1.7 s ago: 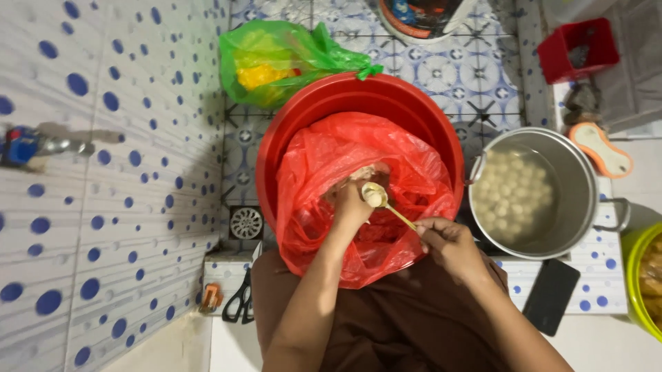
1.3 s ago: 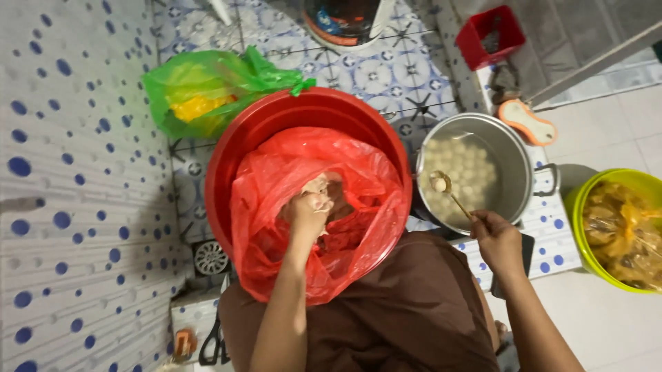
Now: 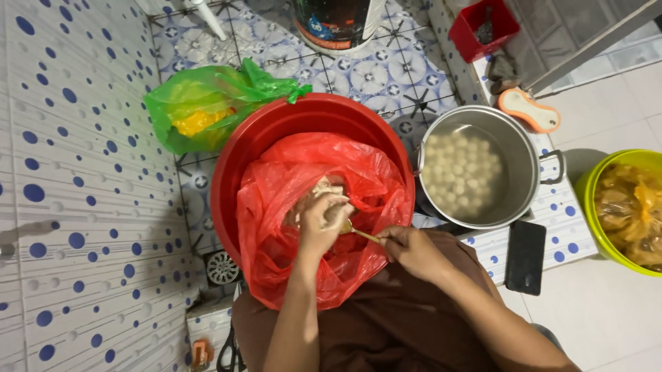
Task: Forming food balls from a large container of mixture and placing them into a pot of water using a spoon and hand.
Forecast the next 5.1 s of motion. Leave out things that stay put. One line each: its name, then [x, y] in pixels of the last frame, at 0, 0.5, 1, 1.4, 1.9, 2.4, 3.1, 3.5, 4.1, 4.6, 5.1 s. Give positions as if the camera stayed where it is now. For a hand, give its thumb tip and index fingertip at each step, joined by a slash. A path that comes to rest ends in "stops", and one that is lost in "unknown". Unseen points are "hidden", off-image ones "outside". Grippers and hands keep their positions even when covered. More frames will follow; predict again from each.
gold metal spoon: [360, 232] [377, 228] [409, 208] [406, 211] [405, 210] [403, 210] [403, 209] [403, 210] [403, 210] [395, 206] [344, 202]
handful of pale food mixture: [329, 206] [315, 203] [318, 207] [318, 206] [316, 206] [316, 210] [315, 206] [316, 210] stops
left hand: [355, 209]/[349, 203] [336, 195]/[325, 196] [313, 190]/[318, 201] [341, 202]/[332, 196] [329, 200]/[328, 201] [331, 200]/[324, 203] [335, 202]/[327, 194] [335, 203]/[322, 207] [336, 205]/[323, 202] [330, 195]/[326, 199] [334, 200]/[323, 205]
right hand: [384, 243]/[378, 246] [405, 244]/[398, 238] [427, 235]/[421, 226] [423, 235]/[417, 228] [423, 235]/[417, 227] [421, 235]/[415, 228] [421, 233]/[416, 227] [422, 234]/[416, 228] [421, 234]/[415, 228] [416, 230]/[409, 224] [377, 221]/[368, 216]

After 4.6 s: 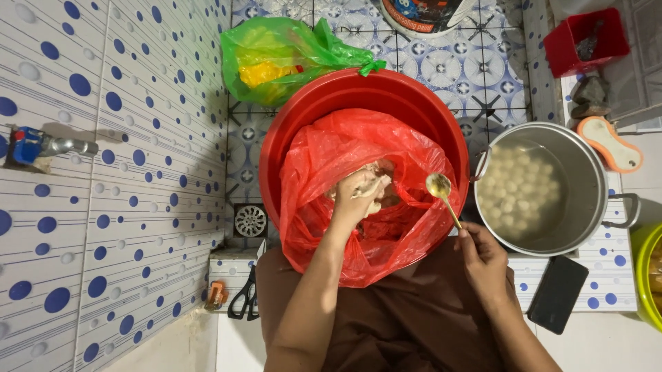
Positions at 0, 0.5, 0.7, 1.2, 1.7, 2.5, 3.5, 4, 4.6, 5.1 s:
gold metal spoon: [448, 204] [407, 185] [411, 183] [414, 182] [400, 188] [400, 203] [519, 208] [415, 206] [417, 211] [409, 212]
handful of pale food mixture: [367, 190] [367, 191] [370, 191] [369, 188] [372, 197] [368, 191] [373, 188] [374, 188] [369, 195] [370, 211]
pale food ball: hidden [363, 184] [368, 182] [367, 184] [366, 187] [381, 191] hidden hidden hidden hidden
left hand: [387, 177]/[380, 180] [388, 183]/[376, 185] [399, 191]/[381, 188] [396, 188]/[387, 179] [389, 187]/[381, 185] [381, 195]/[376, 180] [388, 190]/[381, 189] [386, 187]/[378, 176] [373, 183]/[375, 172] [378, 169]/[377, 184]
right hand: [465, 233]/[459, 225] [436, 212]/[428, 205] [441, 211]/[431, 203] [444, 210]/[435, 202] [432, 210]/[425, 204] [426, 223]/[416, 220] [535, 237]/[532, 230] [436, 237]/[428, 226] [439, 240]/[433, 231] [435, 238]/[424, 228]

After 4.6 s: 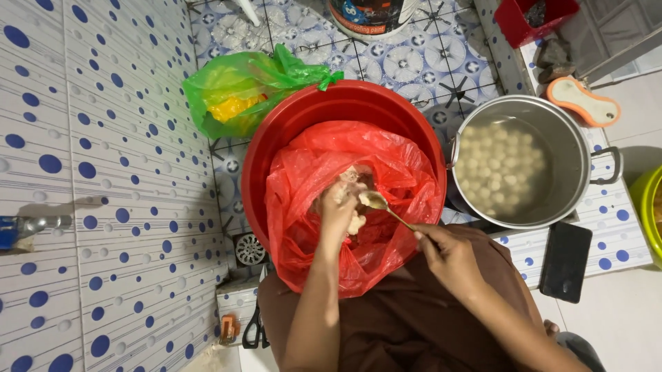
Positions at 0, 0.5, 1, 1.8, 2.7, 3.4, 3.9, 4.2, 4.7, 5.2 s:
gold metal spoon: [393, 213] [383, 216] [382, 227] [500, 169] [497, 161] [482, 182] [476, 182] [470, 181] [466, 180] [397, 183]
handful of pale food mixture: [349, 205] [350, 220] [353, 198] [347, 196] [350, 195] [347, 199] [343, 204] [333, 206] [337, 203] [344, 197]
left hand: [350, 192]/[351, 181] [349, 179]/[352, 193] [378, 200]/[377, 204] [368, 191]/[356, 187] [368, 195]/[359, 190] [361, 197]/[361, 200] [370, 200]/[358, 206] [341, 184]/[347, 205] [353, 199]/[346, 208] [366, 202]/[352, 187]
right hand: [420, 237]/[412, 229] [413, 237]/[401, 229] [406, 242]/[400, 241] [519, 189]/[512, 185] [511, 185]/[509, 178] [492, 212]/[489, 206] [485, 207]/[483, 202] [482, 207]/[479, 201] [477, 206]/[473, 201] [423, 207]/[416, 201]

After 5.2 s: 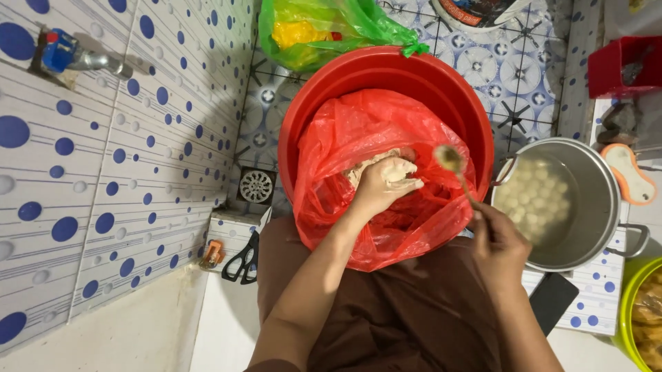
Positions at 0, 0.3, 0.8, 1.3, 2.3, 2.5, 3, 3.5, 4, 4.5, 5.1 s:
gold metal spoon: [460, 179] [429, 182] [414, 192] [437, 205] [554, 182] [494, 205] [448, 256] [479, 235] [477, 221] [473, 215] [471, 214]
handful of pale food mixture: [397, 173] [396, 184] [386, 184] [385, 181] [394, 175] [393, 181] [445, 231] [393, 202] [388, 169] stops
pale food ball: [393, 176] [397, 178] [393, 179] [422, 185] hidden hidden hidden hidden hidden hidden hidden
left hand: [418, 186]/[408, 166] [419, 186]/[408, 180] [420, 181]/[411, 171] [392, 185]/[390, 182] [411, 179]/[398, 181] [415, 175]/[401, 170] [460, 232]/[470, 229] [403, 170]/[403, 170] [392, 170]/[392, 158] [403, 176]/[392, 161] [407, 172]/[403, 161]
right hand: [476, 212]/[473, 203] [452, 210]/[446, 203] [438, 223]/[431, 215] [461, 232]/[453, 225] [559, 215]/[553, 211] [513, 241]/[505, 243] [470, 274]/[457, 274] [496, 267]/[491, 258] [485, 258]/[485, 247] [481, 251]/[481, 240] [480, 249]/[478, 238]

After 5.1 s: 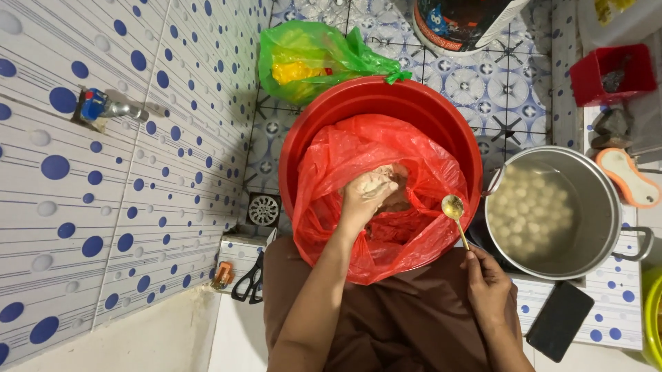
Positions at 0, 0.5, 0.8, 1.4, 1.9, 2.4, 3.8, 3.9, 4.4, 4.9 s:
gold metal spoon: [459, 224] [459, 223] [459, 223] [460, 224] [459, 225] [456, 222] [404, 213] [413, 214] [539, 210] [529, 192]
handful of pale food mixture: [371, 185] [370, 185] [373, 185] [372, 188] [375, 188] [371, 190] [375, 194] [378, 195] stops
pale food ball: hidden [370, 181] [370, 182] [371, 185] [375, 188] hidden [387, 197] [398, 198] [533, 194] hidden
left hand: [392, 188]/[387, 178] [396, 189]/[388, 174] [394, 192]/[387, 177] [397, 194]/[390, 182] [397, 198]/[391, 181] [383, 185]/[385, 193] stops
right hand: [471, 257]/[469, 247] [471, 257]/[469, 245] [470, 257]/[469, 247] [471, 257]/[469, 247] [470, 258]/[469, 248] [469, 257]/[468, 248] [428, 237]/[419, 235] [440, 239]/[431, 234] [548, 235]/[545, 232] [535, 216]/[531, 210]

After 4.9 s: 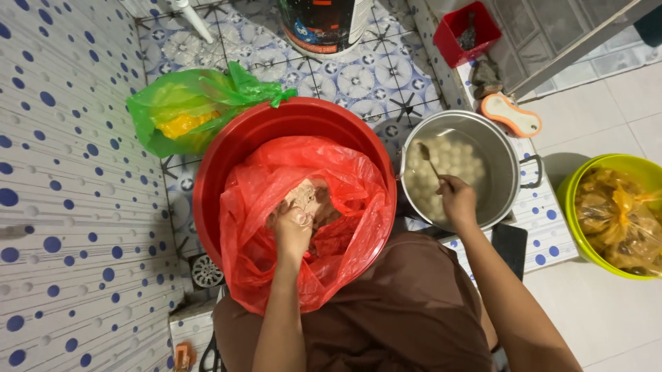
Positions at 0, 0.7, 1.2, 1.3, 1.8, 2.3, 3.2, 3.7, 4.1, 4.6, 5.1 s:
gold metal spoon: [431, 164] [417, 203] [415, 201] [415, 201] [415, 199] [414, 196] stops
handful of pale food mixture: [300, 217] [308, 218] hidden hidden hidden [299, 218] [301, 232] [298, 215] [296, 217] [294, 211] [293, 209]
left hand: [311, 215]/[305, 216] [319, 225]/[319, 228] [309, 220]/[308, 216] [306, 220]/[306, 219] [307, 223]/[302, 223] [310, 242]/[309, 228] [272, 209]/[287, 195] [316, 208]/[300, 200] [304, 200]/[303, 198] [314, 202]/[303, 205] [312, 205]/[304, 198]
right hand: [444, 184]/[440, 179] [426, 230]/[423, 225] [426, 229]/[422, 222] [426, 229]/[422, 222] [426, 226]/[421, 220] stops

